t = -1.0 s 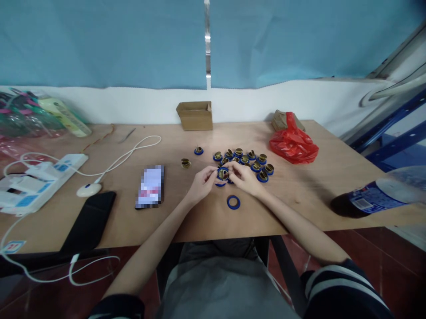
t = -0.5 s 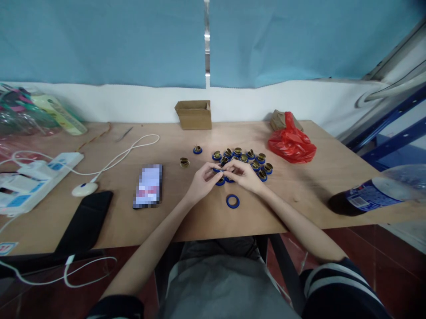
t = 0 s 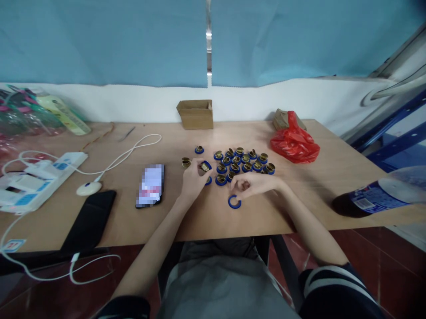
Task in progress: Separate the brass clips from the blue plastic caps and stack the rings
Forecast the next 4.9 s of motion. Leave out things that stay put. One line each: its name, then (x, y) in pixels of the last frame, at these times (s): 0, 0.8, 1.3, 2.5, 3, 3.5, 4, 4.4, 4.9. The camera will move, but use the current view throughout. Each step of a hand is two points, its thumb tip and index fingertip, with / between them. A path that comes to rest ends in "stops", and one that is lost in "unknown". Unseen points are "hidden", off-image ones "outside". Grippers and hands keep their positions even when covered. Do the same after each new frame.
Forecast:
blue plastic ring: (234, 201) (234, 201) (228, 194) (223, 171) stops
brass clip: (186, 162) (186, 162) (187, 162) (223, 170) (224, 172) (223, 171) (222, 174) (223, 171) (222, 169)
left hand: (210, 170)/(204, 161) (200, 166)/(202, 160) (189, 163)/(187, 160) (222, 177)/(224, 164) (222, 174)/(225, 165) (220, 170)/(223, 165) (220, 171)/(223, 167) (220, 170)/(222, 166) (223, 175)/(222, 164)
right hand: (236, 201)/(233, 191) (239, 211)/(234, 198) (233, 204)/(227, 190) (222, 178)/(222, 166) (221, 178)/(223, 169) (228, 171)/(225, 166) (228, 173)/(227, 173) (228, 168)/(225, 169) (227, 172)/(223, 166)

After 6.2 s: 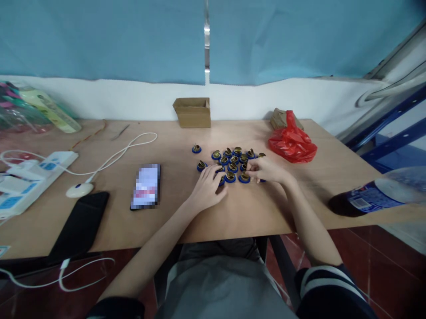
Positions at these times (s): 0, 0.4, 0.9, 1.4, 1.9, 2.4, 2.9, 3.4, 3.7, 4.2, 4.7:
blue plastic ring: (244, 178) (244, 178) (244, 178) (236, 177) (233, 175) (232, 175) (234, 164) (221, 168) (220, 169) stops
brass clip: (244, 175) (244, 175) (244, 175) (236, 174) (233, 173) (233, 171) (235, 163) (222, 172) (221, 170) (221, 173) (218, 175)
pile of blue caps with brass clips: (240, 161) (240, 161) (238, 164) (229, 163) (226, 164) (224, 158) stops
left hand: (225, 186)/(228, 176) (222, 183)/(226, 181) (221, 182)/(224, 181) (221, 181)/(220, 181) (222, 178)/(218, 179) (221, 177)/(218, 179) (222, 173)/(223, 174) (222, 173)/(223, 165) (223, 174)/(223, 164) (225, 179)/(223, 164) (224, 180)/(223, 166)
right hand: (246, 175)/(252, 176) (262, 148)/(261, 151) (254, 145)/(246, 152) (245, 149)/(238, 153) (243, 155)/(237, 160) (233, 171)/(239, 172) (239, 157)/(241, 165) (225, 177)/(222, 178) (224, 173)/(223, 166) (225, 172)/(225, 168) (223, 173)/(224, 171)

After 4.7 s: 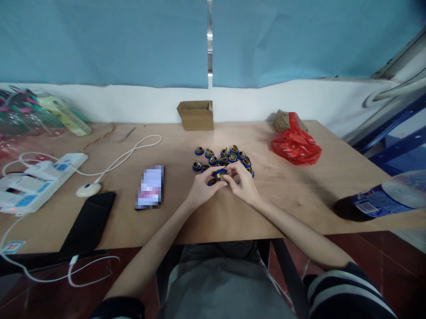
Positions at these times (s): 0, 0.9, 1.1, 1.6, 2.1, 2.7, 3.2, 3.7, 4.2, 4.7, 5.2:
blue plastic ring: (220, 173) (219, 173) (218, 170) (221, 173) (221, 173) (225, 177) (229, 201) stops
brass clip: (220, 176) (219, 173) (219, 169) (223, 170) (224, 170) (232, 164) (234, 164) (225, 170) (223, 171) (208, 178) (187, 197)
left hand: (226, 182)/(225, 168) (224, 181)/(225, 170) (220, 176)/(221, 166) (218, 170)/(220, 164) (225, 178)/(223, 162) (228, 183)/(223, 171) (234, 209)/(234, 200) (221, 171)/(226, 169) (222, 174)/(225, 165) (220, 178)/(213, 177) (196, 197)/(190, 195)
right hand: (225, 174)/(226, 172) (225, 178)/(226, 178) (226, 175)/(224, 174) (224, 171)/(229, 173) (225, 171)/(231, 172) (235, 165)/(239, 169) (236, 165)/(241, 169) (226, 179)/(223, 181) (223, 182)/(226, 180) (234, 170)/(234, 172) (227, 176)/(225, 175)

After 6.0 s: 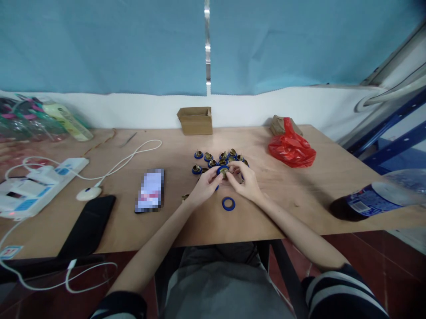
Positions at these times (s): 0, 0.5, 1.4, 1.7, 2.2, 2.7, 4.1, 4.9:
blue plastic ring: (223, 169) (223, 170) (222, 173) (222, 173) (221, 173) (222, 173) (226, 201) (226, 200)
brass clip: (224, 172) (223, 173) (224, 178) (224, 176) (222, 177) (223, 174) (232, 163) (226, 171)
left hand: (225, 175)/(227, 169) (227, 178)/(227, 169) (228, 183)/(228, 172) (227, 180)/(227, 170) (226, 180)/(226, 171) (224, 179)/(228, 168) (233, 211)/(229, 202) (223, 168)/(227, 165)
right hand: (228, 173)/(226, 169) (225, 175)/(227, 169) (224, 174)/(227, 171) (225, 174)/(228, 172) (226, 174)/(228, 176) (230, 168)/(231, 162) (233, 164)/(238, 168) (221, 179)/(231, 178)

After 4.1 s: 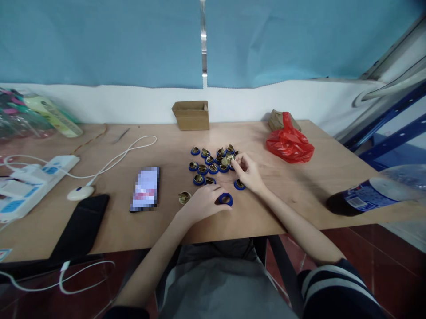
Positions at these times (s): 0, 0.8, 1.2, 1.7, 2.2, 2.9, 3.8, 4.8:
brass clip: (230, 159) (224, 167) (222, 167) (223, 171) (220, 172) (223, 177) (223, 194) (214, 212)
left hand: (231, 208)/(227, 199) (221, 165)/(225, 162) (221, 168)/(224, 164) (223, 169)/(227, 168) (223, 168)/(224, 167) (225, 170)/(225, 173) (235, 201)/(231, 196) (230, 204)/(226, 195)
right hand: (231, 160)/(236, 165) (219, 176)/(229, 175) (221, 172)/(227, 175) (223, 175)/(231, 180) (236, 155)/(234, 159) (260, 159)/(257, 159) (248, 161)/(248, 163) (243, 161)/(240, 159)

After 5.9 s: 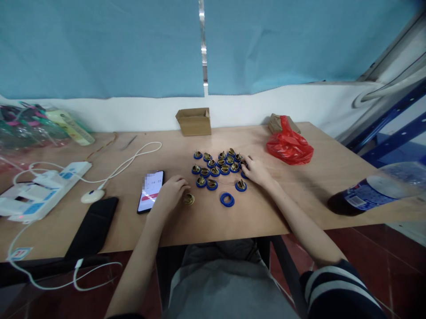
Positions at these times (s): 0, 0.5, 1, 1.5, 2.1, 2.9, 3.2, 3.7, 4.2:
blue cap with brass clip: (244, 174) (244, 174) (244, 174) (244, 174) (245, 173) (219, 173) stops
left hand: (187, 185)/(190, 190) (182, 190)/(184, 185) (182, 189)/(183, 188) (186, 191)/(189, 191) (214, 171)/(217, 170) (220, 171)/(224, 165) (223, 175)/(226, 168) (223, 177)/(224, 167) (225, 180)/(226, 169)
right hand: (243, 165)/(240, 160) (242, 164)/(240, 163) (242, 165)/(240, 163) (241, 165)/(239, 162) (244, 159)/(242, 153) (229, 168)/(228, 166) (221, 175)/(221, 169) (222, 174)/(222, 170) (224, 177)/(225, 175)

